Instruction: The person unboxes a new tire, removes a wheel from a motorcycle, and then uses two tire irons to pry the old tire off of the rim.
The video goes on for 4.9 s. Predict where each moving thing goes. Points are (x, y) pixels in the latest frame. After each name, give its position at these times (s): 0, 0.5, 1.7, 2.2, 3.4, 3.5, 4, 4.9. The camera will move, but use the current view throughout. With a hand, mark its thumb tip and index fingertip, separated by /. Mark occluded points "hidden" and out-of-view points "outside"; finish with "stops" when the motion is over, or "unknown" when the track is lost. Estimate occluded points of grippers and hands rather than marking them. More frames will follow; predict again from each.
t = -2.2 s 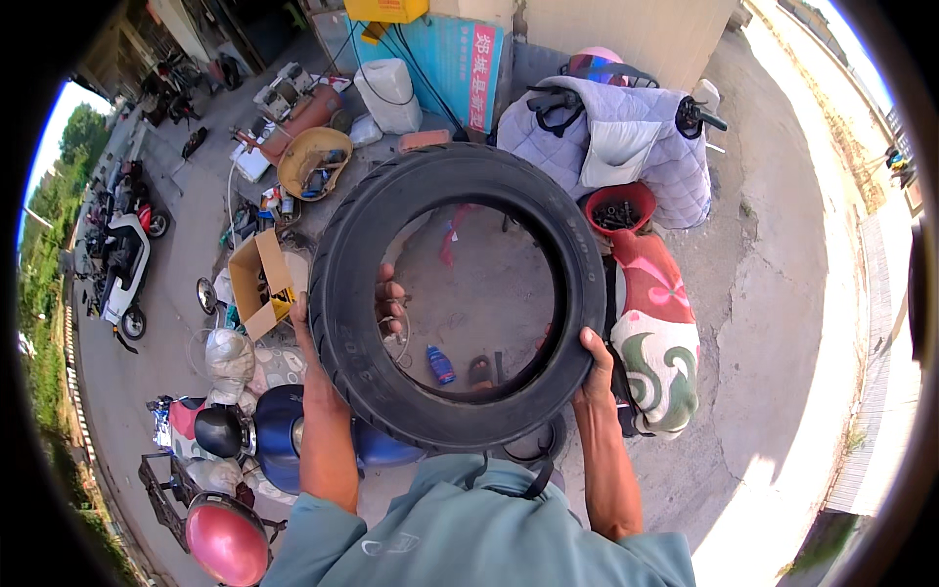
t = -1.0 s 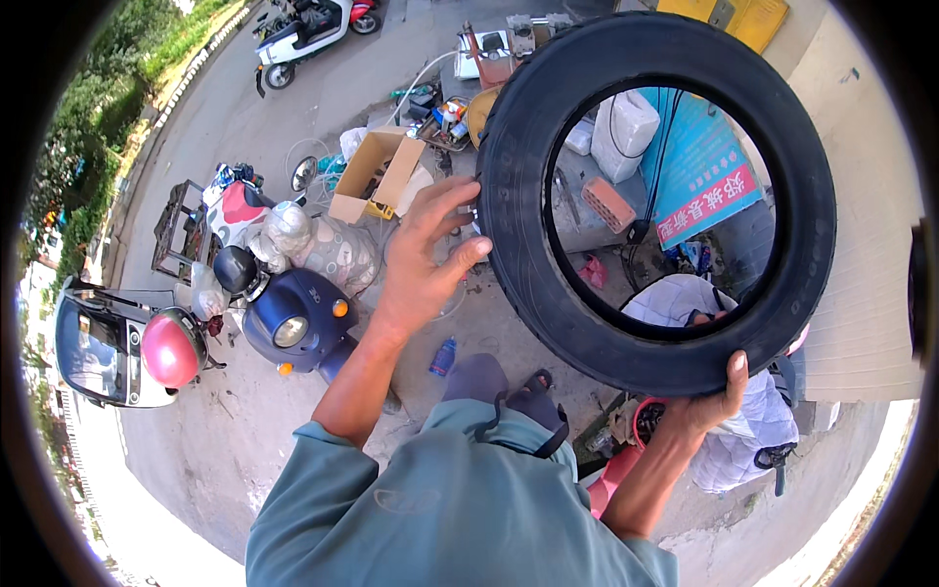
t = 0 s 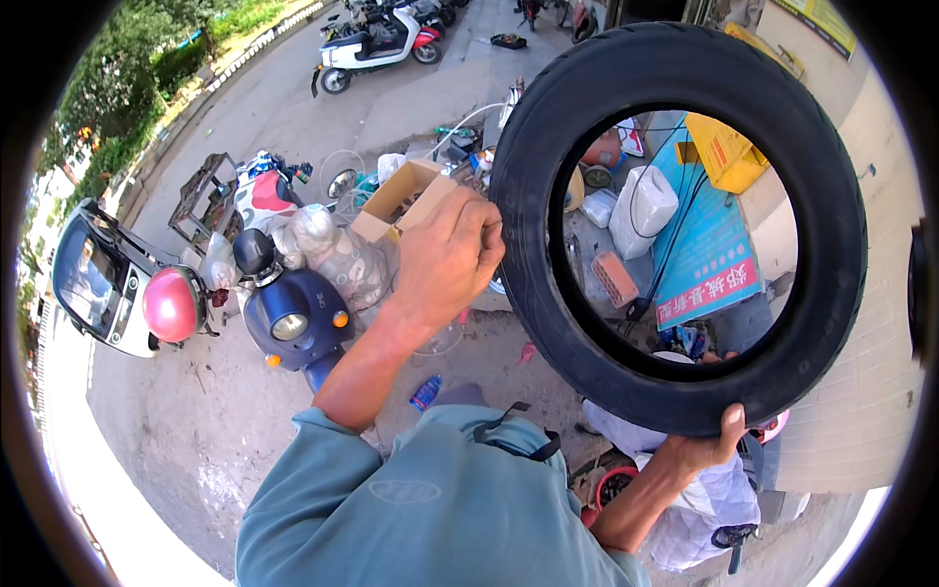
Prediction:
black rubber tire: (678, 229) (694, 251) (702, 267) (633, 289) (511, 266) stops
left hand: (490, 229)/(491, 218) (509, 228)/(502, 227) (568, 332)/(567, 327) (545, 286)/(518, 255) (481, 262)/(463, 245) (480, 262)/(463, 245) (479, 257)/(463, 242) (494, 249)/(484, 226)
right hand: (736, 412)/(750, 358) (744, 400)/(755, 359) (748, 412)/(753, 369) (704, 384)/(698, 361) (544, 273)/(570, 287) (544, 272)/(570, 286) (549, 270)/(570, 280) (580, 305)/(586, 298)

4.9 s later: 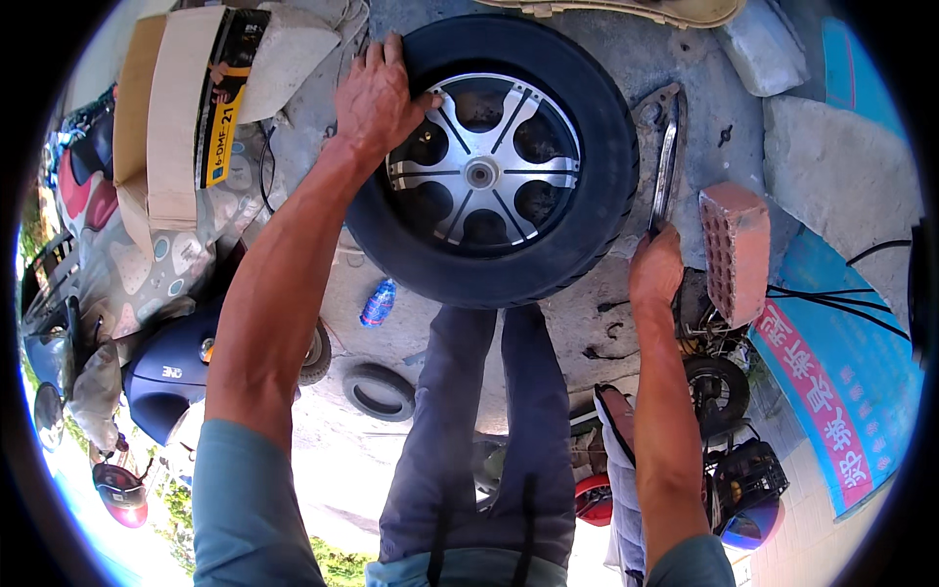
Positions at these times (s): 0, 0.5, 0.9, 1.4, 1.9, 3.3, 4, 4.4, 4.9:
black rubber tire: (491, 161) (491, 174) (484, 170) (481, 172) (478, 177) (498, 213) (504, 180) (492, 176) (496, 172)
curved steel tire iron: (665, 183) (648, 221) (673, 192) (506, 207) (482, 222) (418, 357) (419, 298) (406, 268) (415, 264)
left hand: (433, 99)/(392, 38) (443, 109)/(409, 46) (480, 92)/(463, 17) (480, 92)/(474, 23) (481, 91)/(475, 23) (549, 149)/(568, 94) (554, 104)/(575, 47) (385, 153)/(356, 153) (397, 148)/(384, 157)
right hand: (644, 240)/(661, 230) (636, 239)/(656, 232) (668, 244)/(673, 241) (565, 219)/(560, 214) (524, 220)/(526, 222) (413, 370)/(425, 337) (415, 332)/(427, 290) (412, 312)/(423, 269) (421, 276)/(436, 246)

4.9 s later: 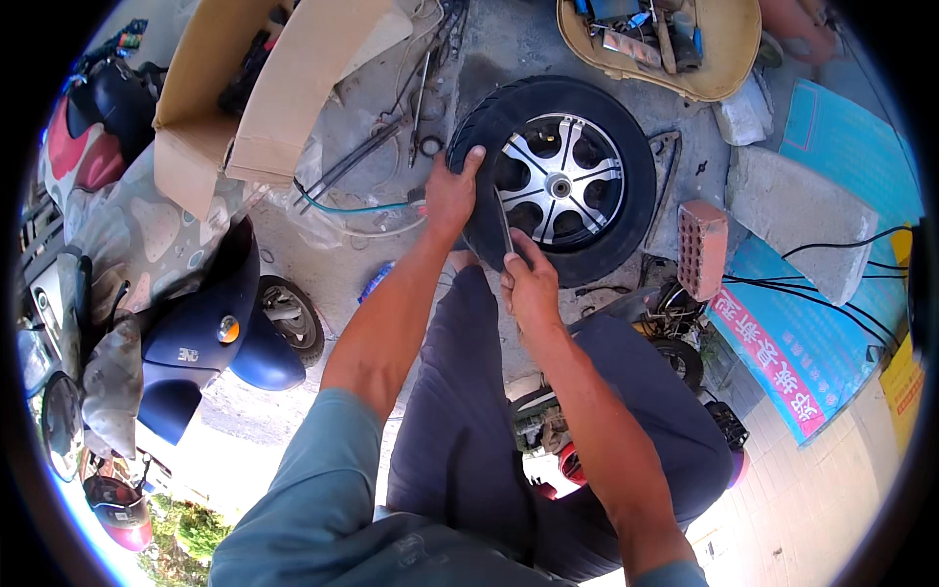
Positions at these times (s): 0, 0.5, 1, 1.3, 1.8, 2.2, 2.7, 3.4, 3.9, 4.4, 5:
curved steel tire iron: (508, 242) (489, 256) (558, 218) (596, 185) (566, 207) (558, 227) (491, 280) (524, 279) (605, 217) (578, 201) (568, 208)
left hand: (482, 149)/(447, 150) (480, 159)/(453, 154) (479, 163)/(456, 157) (479, 167)/(445, 161) (472, 202)/(469, 208) (472, 200)/(450, 195) (516, 157)/(472, 109) (500, 166)/(471, 113) (492, 165)/(451, 129) (463, 237)/(481, 223) (467, 222)/(469, 214)
right hand: (507, 252)/(510, 231) (479, 289)/(499, 258) (592, 255)/(582, 233) (639, 196)/(633, 188) (594, 204)/(597, 202) (581, 237)/(575, 237) (478, 302)/(491, 290) (525, 309)/(534, 303) (642, 213)/(637, 205) (602, 188)/(608, 184) (594, 207)/(598, 211)

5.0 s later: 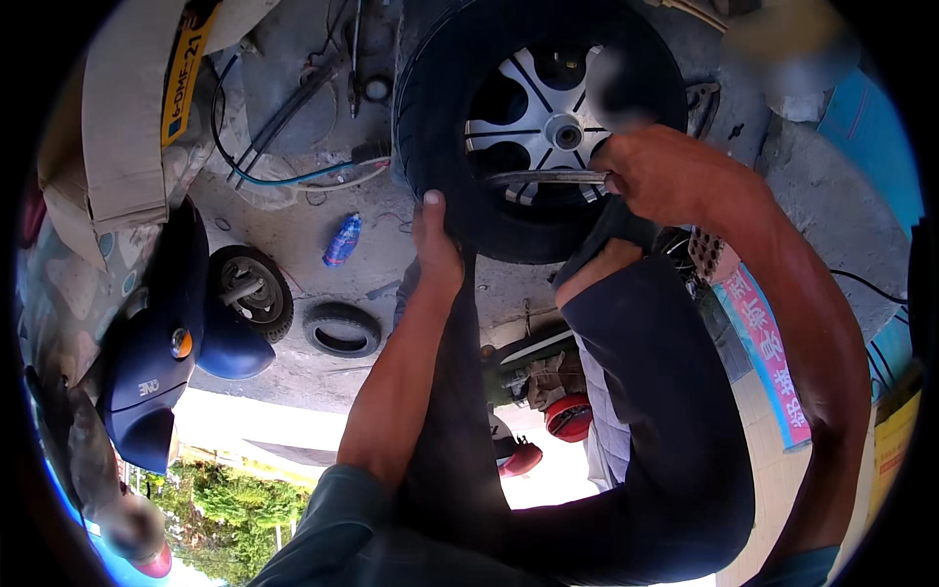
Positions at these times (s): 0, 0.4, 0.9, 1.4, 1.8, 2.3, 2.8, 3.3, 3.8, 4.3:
black rubber tire: (541, 123) (567, 123) (570, 128) (565, 127) (571, 127) (526, 125) (517, 121) (524, 122) (525, 125) (533, 120)
curved steel tire iron: (572, 178) (490, 271) (485, 264) (537, 246) (590, 253) (658, 216) (565, 171) (551, 158) (559, 202) (474, 280)
left hand: (430, 190)/(436, 170) (489, 100)/(448, 27) (483, 100)/(445, 29) (483, 98)/(442, 30) (491, 93)/(452, 26) (478, 69)/outside (436, 196)/(449, 180) (449, 200)/(459, 185) (475, 59)/outside (476, 66)/outside
right hand: (611, 183)/(615, 185) (479, 300)/(500, 273) (475, 287)/(489, 282) (567, 285)/(571, 259) (629, 303)/(640, 285) (692, 237)/(705, 241) (595, 165)/(620, 165) (578, 150)/(603, 142) (585, 214)/(590, 216) (459, 310)/(482, 284)

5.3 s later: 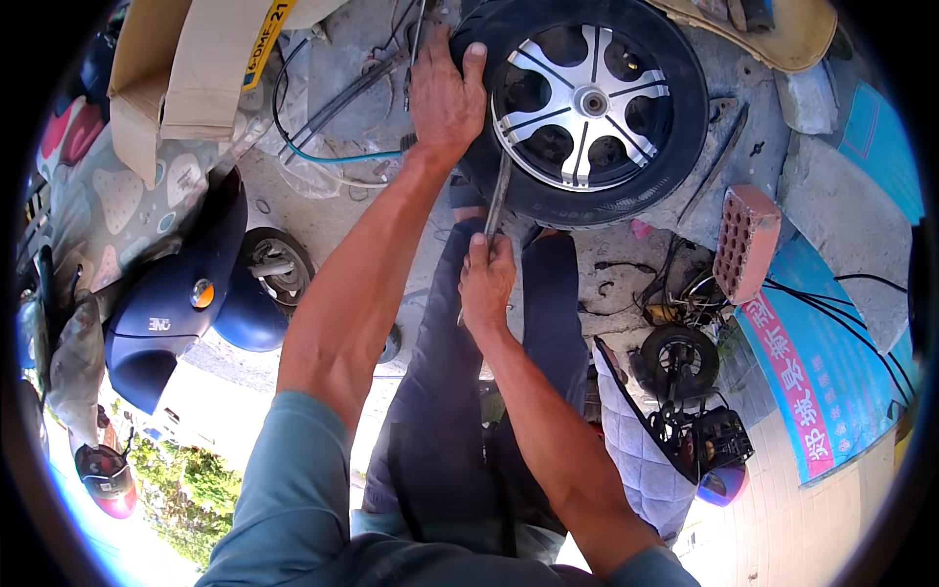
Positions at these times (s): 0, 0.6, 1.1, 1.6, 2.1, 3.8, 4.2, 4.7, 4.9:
black rubber tire: (578, 106) (563, 102) (563, 99) (567, 97) (552, 95) (565, 106) (567, 107) (560, 106) (556, 109)
curved steel tire iron: (493, 223) (509, 232) (540, 274) (690, 149) (634, 132) (694, 187) (613, 251) (605, 236) (607, 241)
left hand: (487, 61)/(443, 39) (460, 87)/(424, 81) (473, 87)/(434, 82) (481, 88)/(437, 81) (487, 83)/(442, 79) (584, 188)/(552, 156) (535, 115)/(511, 109) (525, 129)/(513, 110) (527, 131)/(519, 111)
right hand: (476, 234)/(476, 246) (503, 245)/(503, 266) (523, 295)/(525, 316) (736, 162)/(723, 146) (633, 101)/(642, 104) (714, 199)/(733, 205) (620, 285)/(622, 294) (602, 260)/(623, 270) (605, 266)/(626, 278)

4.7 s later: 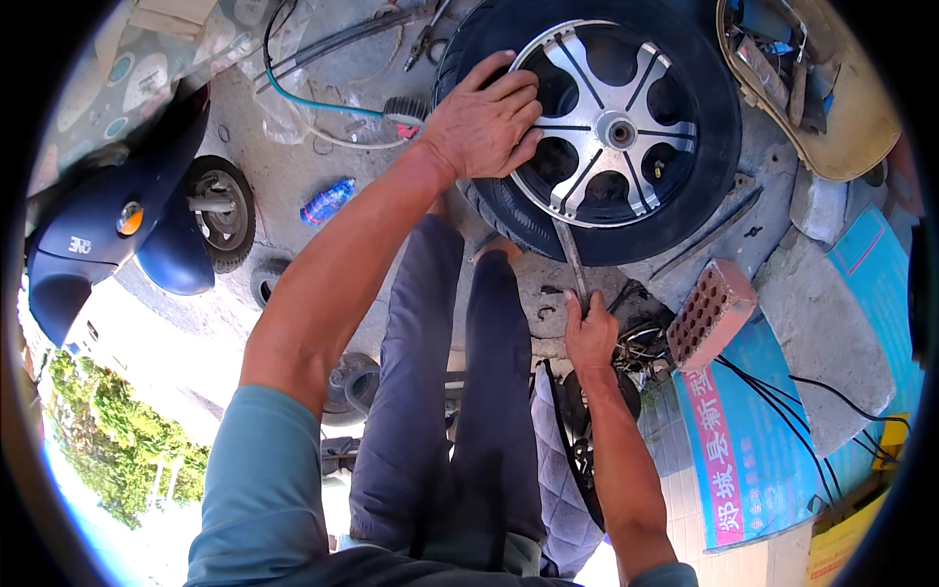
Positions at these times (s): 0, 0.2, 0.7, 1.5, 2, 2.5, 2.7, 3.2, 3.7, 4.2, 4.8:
silver and black wheel rim: (610, 128) (606, 130) (613, 129) (615, 130) (603, 130) (619, 133) (605, 133) (614, 155) stops
curved steel tire iron: (577, 271) (578, 278) (591, 407) (647, 181) (669, 290) (665, 269) (657, 270) (551, 300) (551, 292) (581, 295) (615, 283)
left hand: (539, 135)/(533, 110) (540, 139)/(539, 114) (552, 137)/(545, 120) (558, 139)/(542, 131) (546, 136)/(535, 125) (557, 164)/(577, 145) (583, 237)/(585, 193) (563, 167)/(566, 146) (480, 100)/(444, 80) (546, 139)/(480, 69) (549, 137)/(498, 73)
right hand: (567, 296)/(584, 311) (568, 304)/(586, 321) (582, 431)/(593, 426) (674, 147)/(679, 153) (674, 331)/(686, 329) (663, 292)/(679, 298) (660, 294)/(676, 304) (538, 330)/(532, 344) (534, 316)/(534, 335) (574, 321)/(589, 320) (625, 305)/(634, 296)

